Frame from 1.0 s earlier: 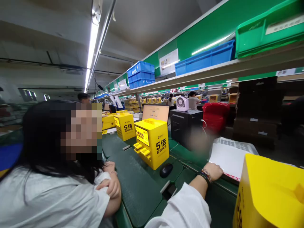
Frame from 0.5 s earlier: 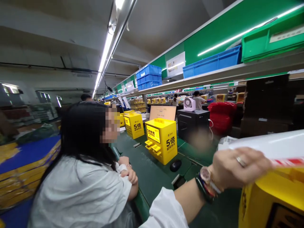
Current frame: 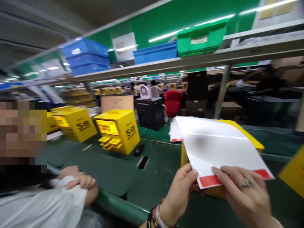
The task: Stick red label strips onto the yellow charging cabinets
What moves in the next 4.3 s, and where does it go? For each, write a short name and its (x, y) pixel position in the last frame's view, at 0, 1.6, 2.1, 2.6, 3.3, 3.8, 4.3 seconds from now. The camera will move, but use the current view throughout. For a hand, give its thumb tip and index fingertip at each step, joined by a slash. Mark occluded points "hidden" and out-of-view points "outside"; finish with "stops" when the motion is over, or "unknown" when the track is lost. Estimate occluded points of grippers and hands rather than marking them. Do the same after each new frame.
yellow charging cabinet: (223, 158) (223, 158) (223, 158) (220, 147) (203, 143) (190, 140) (180, 140)
red label strip: (233, 178) hidden hidden (257, 132) (228, 124) (193, 143) (190, 142)

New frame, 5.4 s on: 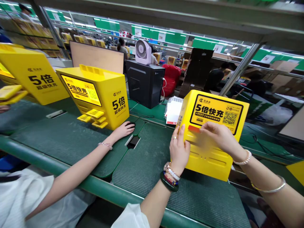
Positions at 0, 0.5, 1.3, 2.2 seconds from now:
yellow charging cabinet: (211, 134) (212, 135) (211, 134) (203, 132)
red label strip: (197, 130) (197, 130) (212, 134) (207, 129)
left hand: (184, 141)/(183, 125) (184, 141)/(184, 125) (184, 141)/(190, 126) (184, 138)/(188, 124)
right hand: (200, 129)/(202, 134) (200, 129)/(202, 134) (199, 127)/(204, 131) (230, 136)/(229, 130)

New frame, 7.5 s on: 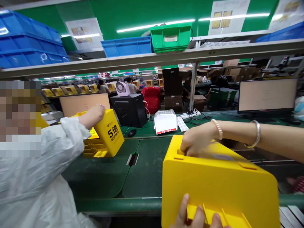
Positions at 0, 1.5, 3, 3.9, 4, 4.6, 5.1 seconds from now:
yellow charging cabinet: (219, 187) (260, 128) stops
yellow charging cabinet: (102, 134) (102, 134) (102, 134) (102, 134) (102, 134) (102, 134) (197, 151)
small white sticker: hidden hidden (234, 141) (242, 202) (242, 202) (234, 186) (214, 148)
green conveyor tray: (152, 171) (194, 165) (262, 151) stops
right hand: (187, 153)/(191, 155) (211, 144)/(213, 146) (235, 158)/(236, 148) (249, 201)/(243, 187) (248, 201)/(242, 184) (237, 183)/(234, 174) unknown

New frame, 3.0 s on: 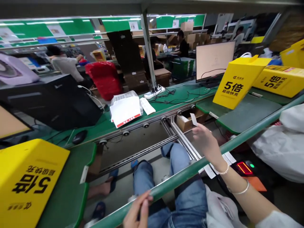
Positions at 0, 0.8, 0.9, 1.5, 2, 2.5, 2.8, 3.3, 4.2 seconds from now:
yellow charging cabinet: (29, 184) (29, 184) (29, 184) (29, 184) (161, 136) (140, 131) (134, 131) stops
small white sticker: (194, 119) (203, 170) (204, 170) (197, 159) (178, 130) (162, 105) (159, 140) (156, 147) (155, 147)
left hand: (155, 202)/(158, 194) (213, 196)/(198, 174) (210, 191)/(199, 174) (204, 204)/(206, 200) (16, 181)/(65, 159) outside/(40, 163) (113, 161)/(99, 151) (125, 161)/(110, 150) (125, 161)/(110, 149)
right hand: (196, 138)/(196, 127) (208, 166)/(204, 156) (208, 166)/(203, 154) (199, 156)/(196, 147) unknown

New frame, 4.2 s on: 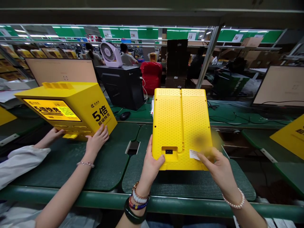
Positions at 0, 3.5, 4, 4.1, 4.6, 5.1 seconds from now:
yellow charging cabinet: (182, 129) (177, 130) (182, 130) (182, 130) (177, 135) (177, 131)
small white sticker: (195, 155) (184, 156) (194, 148) (195, 149) hidden hidden
black power cord: hidden (234, 110) hidden hidden hidden (169, 151)
left hand: (165, 153)/(152, 136) (126, 129)/(126, 127) (118, 133)/(121, 129) (118, 135)/(120, 129) (161, 157)/(150, 136) (166, 156)/(154, 136)
right hand: (198, 154)/(199, 156) (245, 97)/(246, 95) unknown

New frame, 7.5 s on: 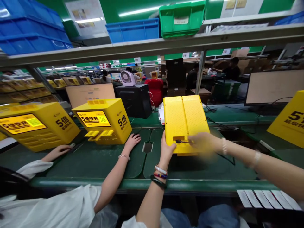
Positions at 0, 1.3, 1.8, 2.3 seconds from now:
yellow charging cabinet: (185, 124) (195, 121) stops
white sheet with red label: (161, 115) (161, 115) (166, 114) (121, 99)
left hand: (171, 141)/(165, 129) (135, 135)/(137, 134) (136, 132)/(138, 132) (172, 107)/(173, 106)
right hand: (192, 142)/(191, 143) (212, 108)/(209, 110) unknown

